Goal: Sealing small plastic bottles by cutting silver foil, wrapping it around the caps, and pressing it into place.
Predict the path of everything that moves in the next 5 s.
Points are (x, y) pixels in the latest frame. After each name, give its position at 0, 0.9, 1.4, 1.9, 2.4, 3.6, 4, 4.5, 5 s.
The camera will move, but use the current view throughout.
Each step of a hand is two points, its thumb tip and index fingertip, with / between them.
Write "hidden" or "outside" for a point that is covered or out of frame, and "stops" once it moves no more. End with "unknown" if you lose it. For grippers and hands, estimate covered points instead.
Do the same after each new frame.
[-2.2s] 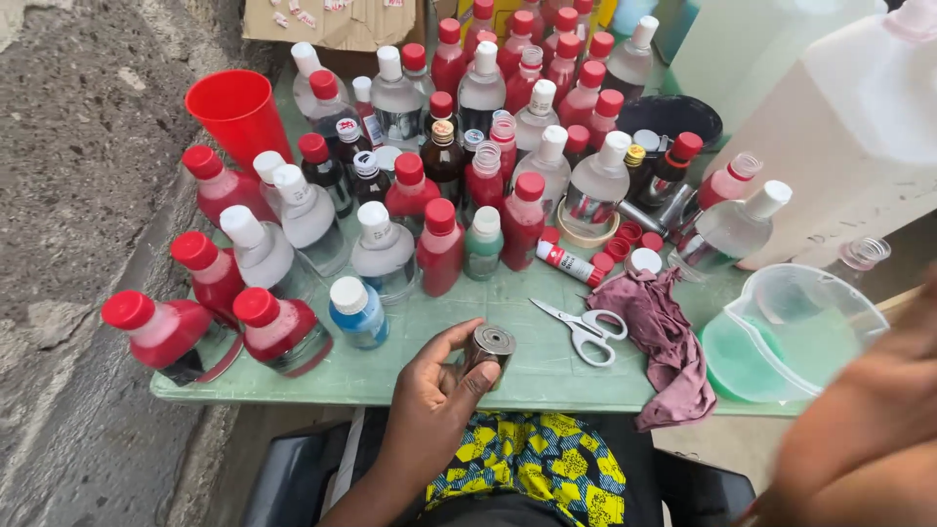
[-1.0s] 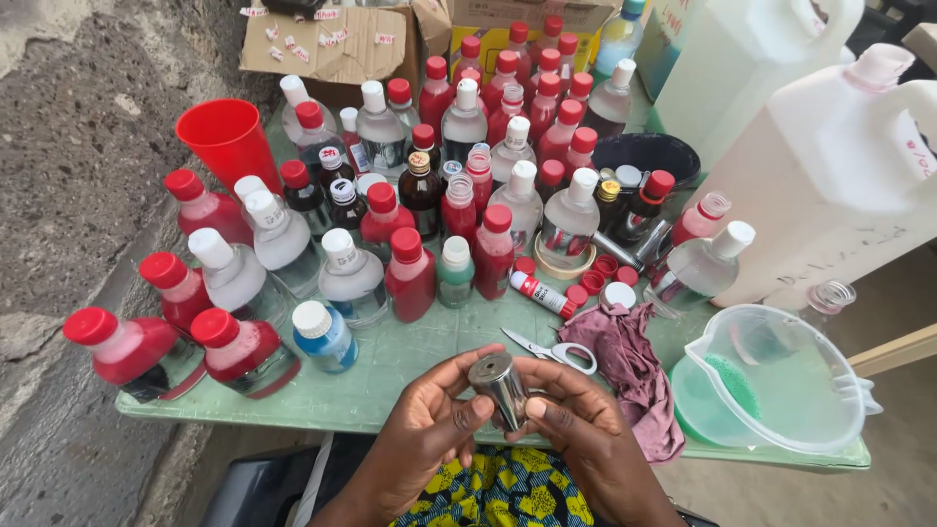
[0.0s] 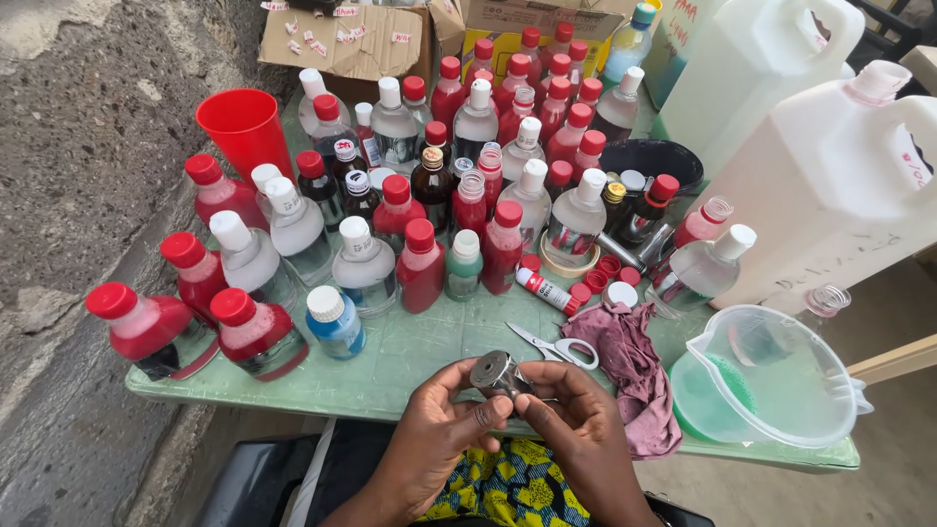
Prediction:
silver foil roll: (499, 378) (499, 395) (490, 383) (523, 390) (512, 390) (471, 354) (468, 387) stops
red and white glue stick: (548, 291) (548, 291) (548, 291) (548, 291) (548, 291) (548, 291) (548, 291) (537, 282) (563, 346)
left hand: (507, 401)/(502, 365) (492, 395)/(508, 381) (485, 390)/(497, 366) (513, 412)/(524, 364) (497, 409)/(512, 357) (452, 383)/(475, 357) (469, 418)/(474, 372) (478, 416)/(472, 357) (471, 417)/(471, 357)
right hand: (521, 400)/(518, 371) (532, 384)/(521, 381) (553, 372)/(536, 404) (539, 371)/(522, 378) (534, 381)/(529, 368) (531, 390)/(521, 381) (550, 407)/(526, 391) (554, 306)/(550, 285) (563, 355)/(565, 326)

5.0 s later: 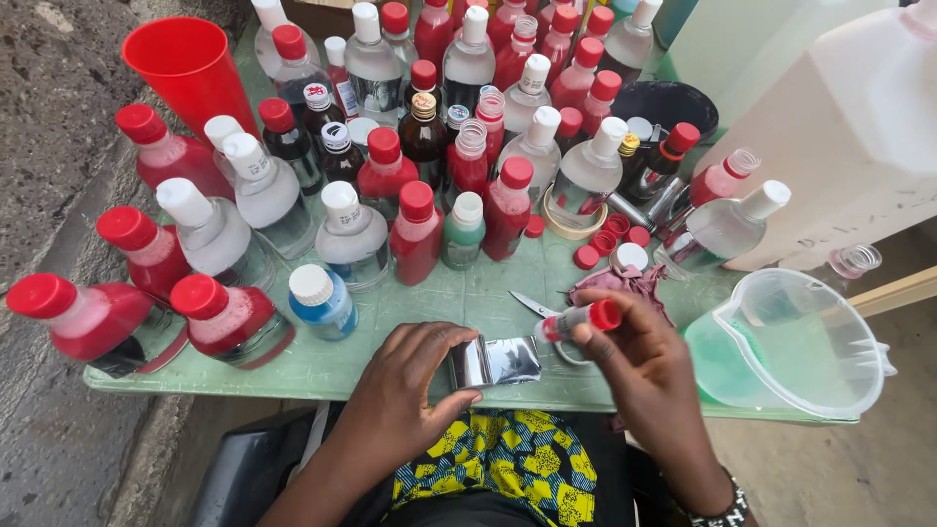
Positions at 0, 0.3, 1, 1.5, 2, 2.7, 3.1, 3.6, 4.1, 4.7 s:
silver foil roll: (467, 365) (466, 364) (434, 357) (431, 360) (452, 363) (453, 364) (457, 365) stops
red and white glue stick: (577, 321) (533, 342) (534, 339) (587, 308) (497, 339) (575, 308) (503, 347) (577, 321) (511, 357) (561, 349)
left hand: (476, 397)/(473, 334) (470, 400)/(469, 335) (450, 390)/(420, 340) (447, 390)/(430, 330) (468, 390)/(460, 331) (469, 394)/(465, 335) stops
right hand: (576, 330)/(576, 297) (533, 350)/(530, 319) (538, 348)/(534, 313) (595, 314)/(603, 279) (501, 356)/(498, 309) (559, 325)/(576, 279) (506, 363)/(502, 313) (567, 337)/(589, 284) (509, 372)/(514, 337) (550, 362)/(558, 331)

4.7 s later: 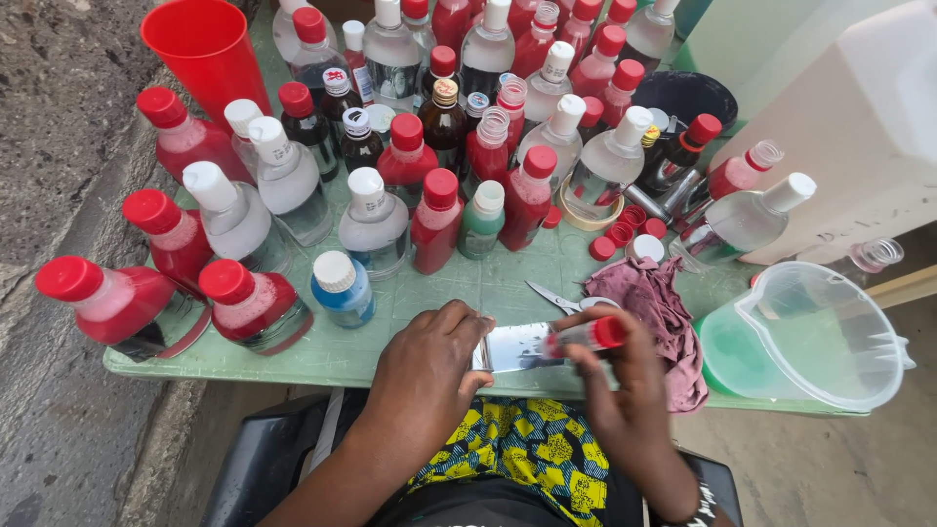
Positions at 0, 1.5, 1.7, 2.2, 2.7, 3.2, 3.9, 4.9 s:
silver foil roll: (482, 351) (458, 352) stops
red and white glue stick: (586, 337) (553, 307) (509, 323) (571, 305) (495, 335) (569, 300) (569, 326) (529, 328)
left hand: (488, 384)/(490, 320) (458, 383)/(470, 322) stops
right hand: (573, 350)/(580, 319) (543, 321)/(548, 289) (506, 333)/(514, 304) (583, 303)/(580, 284) (483, 354)/(486, 323) (555, 316)/(557, 287) (555, 345)/(558, 313) (524, 346)/(523, 319)

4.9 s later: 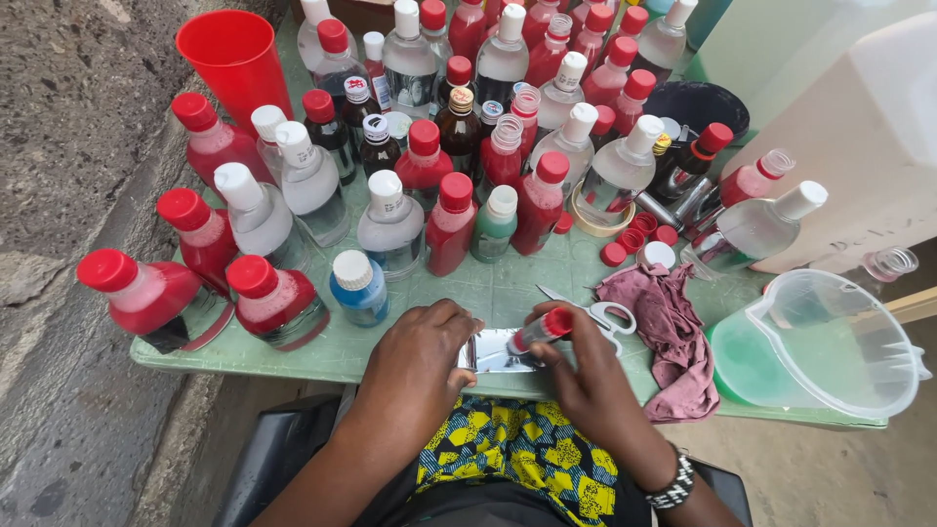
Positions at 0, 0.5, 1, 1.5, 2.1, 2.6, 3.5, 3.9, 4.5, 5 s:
red and white glue stick: (540, 331) (571, 314) (598, 305) (564, 329) (538, 332) (539, 333) (496, 323) (520, 312) (520, 318) (569, 306)
left hand: (466, 384)/(481, 324) (470, 384)/(482, 325) (469, 383)/(482, 324) (469, 383)/(481, 324) (468, 385)/(481, 326) (471, 370)/(463, 318) (470, 370)/(462, 319) (475, 370)/(467, 318) stops
right hand: (535, 348)/(534, 322) (561, 331)/(567, 300) (583, 323)/(592, 291) (560, 345)/(560, 317) (532, 345)/(534, 319) (526, 347)/(523, 325) (494, 339)/(491, 312) (513, 332)/(513, 303) (517, 333)/(519, 300) (557, 327)/(568, 291)

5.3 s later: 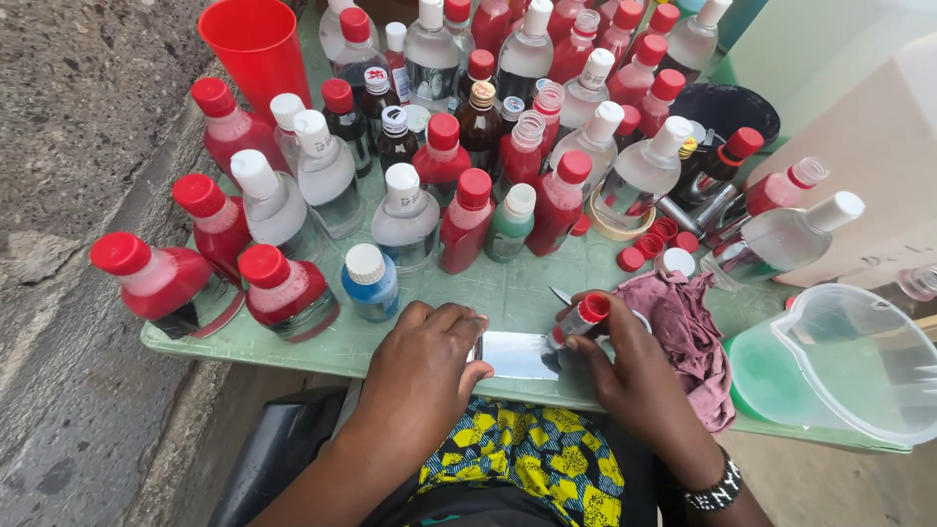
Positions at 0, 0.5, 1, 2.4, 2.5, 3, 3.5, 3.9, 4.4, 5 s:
red and white glue stick: (578, 319) (539, 340) (524, 350) (613, 307) (600, 315) (568, 333) (570, 321) (578, 314) (643, 291) (585, 260)
right hand: (578, 339)/(577, 308) (533, 360)/(527, 338) (521, 367)/(517, 338) (595, 329)/(609, 294) (583, 339)/(596, 302) (567, 353)/(574, 316) (566, 341)/(570, 313) (572, 337)/(584, 300) (628, 316)/(654, 269) (583, 275)/(603, 249)

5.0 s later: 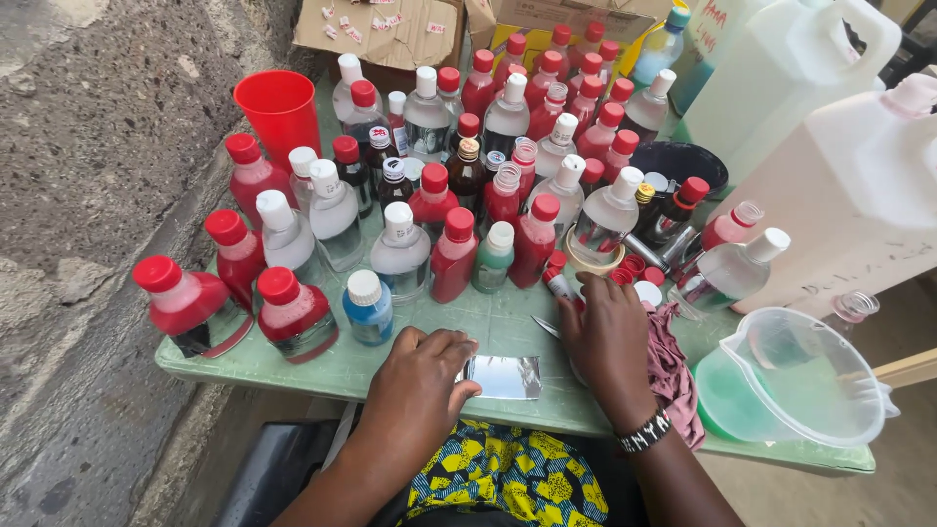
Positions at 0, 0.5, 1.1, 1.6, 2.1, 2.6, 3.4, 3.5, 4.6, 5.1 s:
silver foil roll: (470, 372) (462, 371) (446, 367) (493, 331) (493, 302) stops
white-handled scissors: (564, 340) (564, 340) (564, 340) (564, 340) (564, 340) (564, 340) (588, 354) (586, 351) (537, 340) (534, 342)
left hand: (477, 391)/(473, 341) (471, 387)/(470, 338) (459, 389)/(456, 337) (464, 330)/(520, 311) (482, 341)/(478, 315) (490, 386)/(491, 395) (485, 379)/(483, 391) stops
right hand: (561, 304)/(578, 280) (616, 345)/(615, 333) (529, 379)/(534, 359) (531, 384)/(532, 368) (502, 396)/(511, 381) (578, 370)/(582, 349) (594, 386)/(596, 344) (593, 384)/(594, 340) (541, 355)/(537, 321) (536, 358)/(536, 317)

